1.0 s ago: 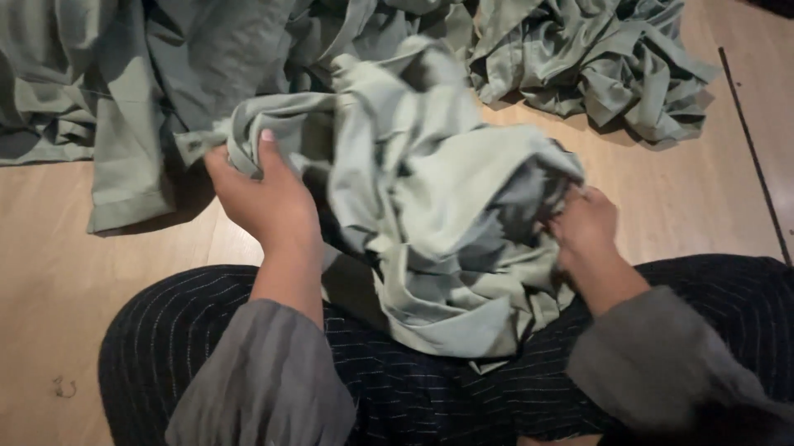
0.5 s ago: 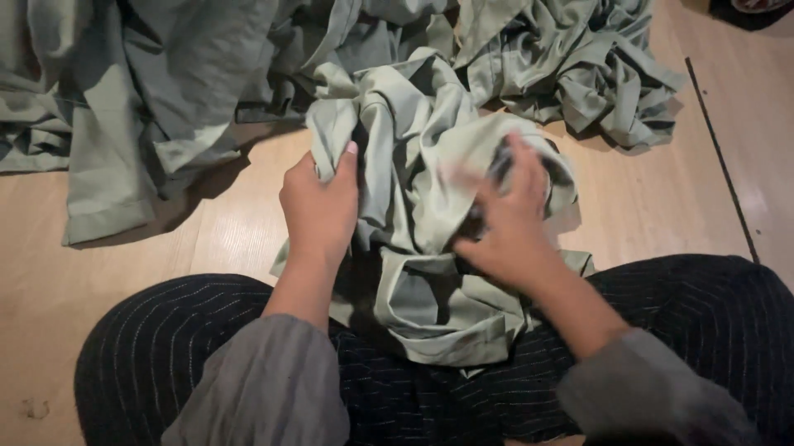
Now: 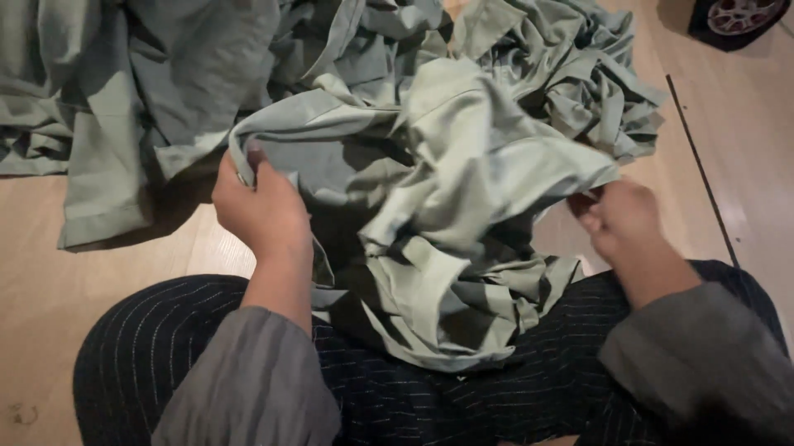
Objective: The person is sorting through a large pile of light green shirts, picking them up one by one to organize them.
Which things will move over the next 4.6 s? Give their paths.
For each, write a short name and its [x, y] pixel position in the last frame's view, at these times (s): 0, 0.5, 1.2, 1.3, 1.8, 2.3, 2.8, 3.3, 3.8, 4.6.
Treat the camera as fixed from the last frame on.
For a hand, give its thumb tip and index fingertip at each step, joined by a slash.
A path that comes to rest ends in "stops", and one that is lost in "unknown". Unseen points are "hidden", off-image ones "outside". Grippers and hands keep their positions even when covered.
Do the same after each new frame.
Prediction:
light green shirt: [434, 217] [437, 216] [436, 233] [437, 232] [455, 222] [458, 218] [465, 225] [498, 237] [478, 235] [477, 250]
left hand: [249, 150]/[260, 142] [340, 147]/[328, 140] [366, 168]/[345, 154] [370, 171]/[347, 157] [362, 188]/[360, 165] [377, 196]/[354, 144] [382, 210]/[394, 178] [465, 224]/[439, 247] [466, 263]/[460, 263] [454, 228]/[434, 250]
right hand: [595, 192]/[598, 182] [397, 248]/[456, 205] [538, 190]/[570, 179] [459, 234]/[530, 197] [579, 185]/[570, 167] [449, 254]/[447, 228] [524, 225]/[520, 228] [545, 361]/[580, 359] [453, 220]/[481, 235] [558, 205]/[589, 197]

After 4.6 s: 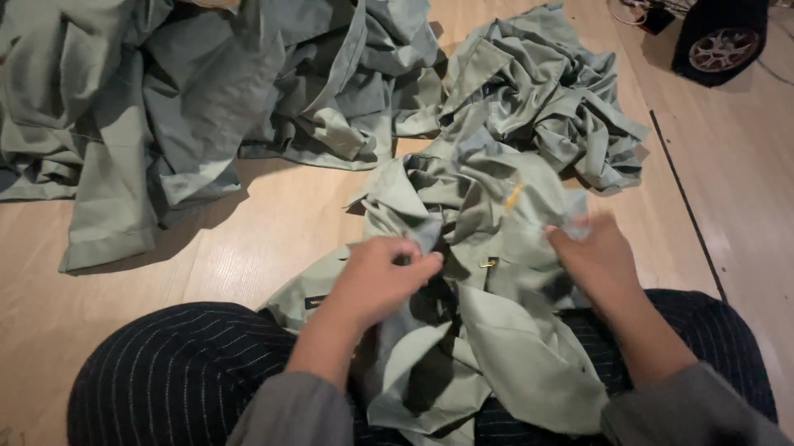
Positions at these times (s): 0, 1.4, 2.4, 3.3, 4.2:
light green shirt: [465, 279] [452, 260] [459, 264] [452, 254] [455, 284]
left hand: [441, 259]/[423, 279] [309, 212]/[312, 189] [314, 176]/[335, 199] [452, 229]/[440, 225] [423, 300]/[427, 291]
right hand: [543, 236]/[573, 228] [567, 226]/[579, 212] [619, 156]/[619, 194] [470, 222]/[491, 187] [474, 291]/[475, 281]

